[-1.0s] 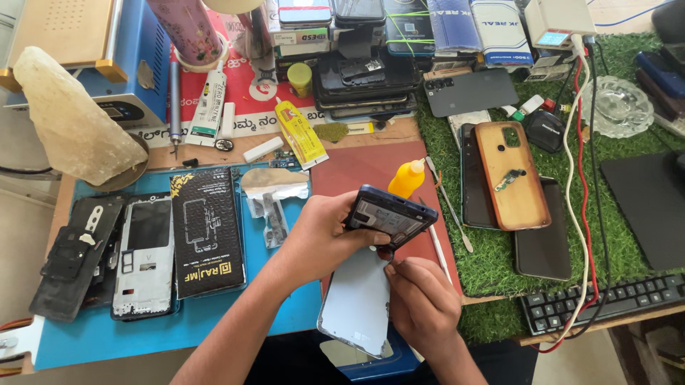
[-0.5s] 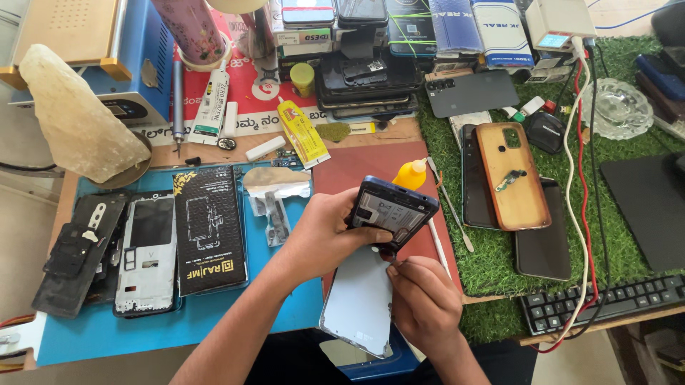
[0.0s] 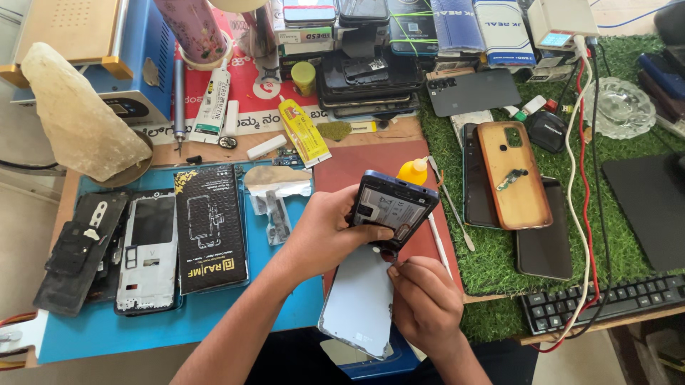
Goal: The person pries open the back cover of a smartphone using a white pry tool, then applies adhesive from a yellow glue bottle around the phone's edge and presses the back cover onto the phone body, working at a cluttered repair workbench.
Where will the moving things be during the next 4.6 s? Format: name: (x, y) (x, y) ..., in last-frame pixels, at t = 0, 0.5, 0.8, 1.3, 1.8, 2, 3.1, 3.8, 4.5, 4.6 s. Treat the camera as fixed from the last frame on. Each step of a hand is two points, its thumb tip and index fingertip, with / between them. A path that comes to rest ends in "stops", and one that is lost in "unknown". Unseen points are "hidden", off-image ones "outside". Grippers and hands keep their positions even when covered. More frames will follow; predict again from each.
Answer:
pale blue phone back cover: (358, 303) (354, 304) (353, 307) (350, 308) (347, 308) (347, 310) (345, 316) stops
right hand: (396, 280)/(392, 271) (392, 283)/(389, 272) (393, 287)/(389, 274) (391, 288)/(386, 278) (389, 287)/(385, 277) (388, 286)/(385, 279) (386, 293)/(383, 290) (388, 303)/(384, 293) (388, 306)/(384, 298) (387, 298)/(388, 293)

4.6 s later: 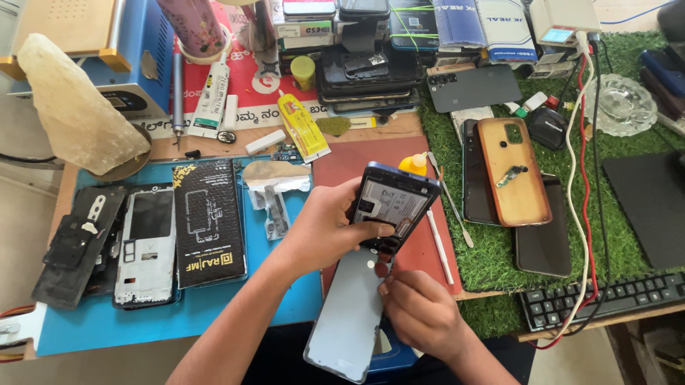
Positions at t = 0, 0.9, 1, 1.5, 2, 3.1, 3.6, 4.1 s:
dark blue opened smartphone body: (393, 204) (408, 223) (408, 221) (389, 199) (389, 201) (397, 216) (399, 269) (398, 271)
pale blue phone back cover: (346, 315) (361, 320) (364, 320) (395, 297) (391, 302) (403, 282) (329, 342) (320, 346)
left hand: (388, 231)/(389, 200) (397, 245)/(398, 212) (396, 244)/(391, 214) (389, 210)/(384, 193) (389, 213)/(384, 197) (395, 230)/(396, 207) (380, 282)/(383, 256) (376, 284)/(380, 259)
right hand: (386, 294)/(386, 289) (396, 281)/(396, 283) (397, 281)/(399, 281) (393, 289)/(410, 267) (384, 297)/(406, 270) (393, 285)/(404, 274) (370, 316)/(380, 318) (362, 320)/(374, 327)

